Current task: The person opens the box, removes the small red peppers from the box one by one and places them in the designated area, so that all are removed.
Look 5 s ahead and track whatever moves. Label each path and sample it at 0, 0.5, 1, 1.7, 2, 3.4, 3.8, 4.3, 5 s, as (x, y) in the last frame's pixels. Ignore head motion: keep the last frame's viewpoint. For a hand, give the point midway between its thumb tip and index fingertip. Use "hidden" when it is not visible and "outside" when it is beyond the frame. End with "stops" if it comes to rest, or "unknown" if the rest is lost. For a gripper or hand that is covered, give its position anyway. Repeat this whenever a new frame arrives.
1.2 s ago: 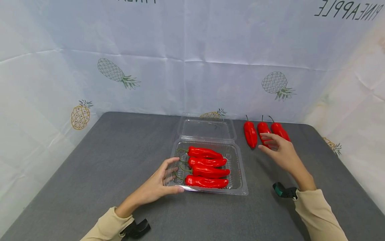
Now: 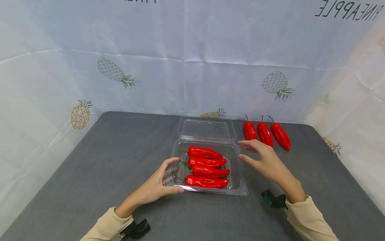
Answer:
right hand: (241, 152) (230, 159) (219, 165) (211, 172) (210, 174) (210, 175) (211, 177) stops

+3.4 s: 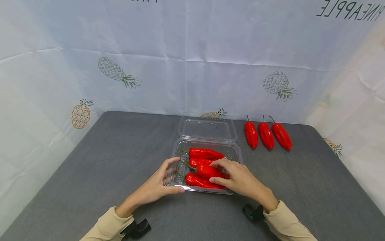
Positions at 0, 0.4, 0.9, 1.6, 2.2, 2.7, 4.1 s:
red pepper: (212, 172) (212, 173) (212, 175) (213, 175) (213, 173) (216, 165) (232, 153)
right hand: (211, 175) (211, 177) (213, 179) (212, 179) (213, 174) (216, 167) (233, 155)

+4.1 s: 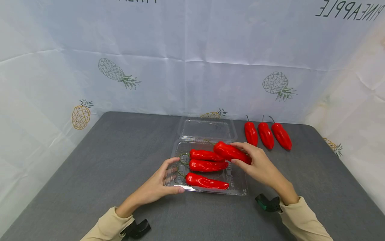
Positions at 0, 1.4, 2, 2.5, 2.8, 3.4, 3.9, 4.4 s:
red pepper: (232, 153) (248, 143) (256, 141) (263, 138) (267, 137) (274, 136) (280, 136) (285, 136)
right hand: (233, 155) (251, 145) (260, 141) (267, 139) (270, 138) (279, 135) (284, 135) (291, 133)

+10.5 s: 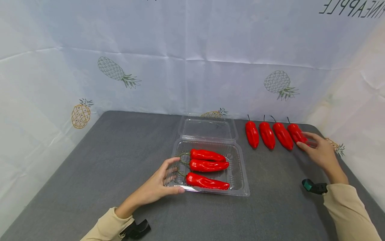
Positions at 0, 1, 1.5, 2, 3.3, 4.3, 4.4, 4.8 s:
right hand: (302, 138) (285, 141) (279, 143) (269, 145) (245, 157) (225, 170) (223, 171) (216, 176)

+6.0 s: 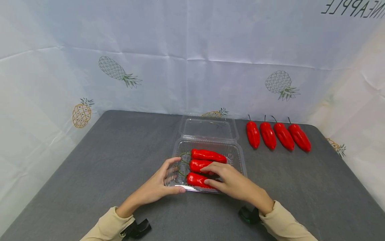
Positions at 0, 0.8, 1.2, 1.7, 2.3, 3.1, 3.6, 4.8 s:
red pepper: (205, 181) (204, 181) (205, 180) (206, 179) (209, 178) (209, 177) (213, 171) (238, 163)
right hand: (202, 179) (201, 183) (201, 182) (200, 180) (201, 180) (203, 178) (210, 169) (237, 155)

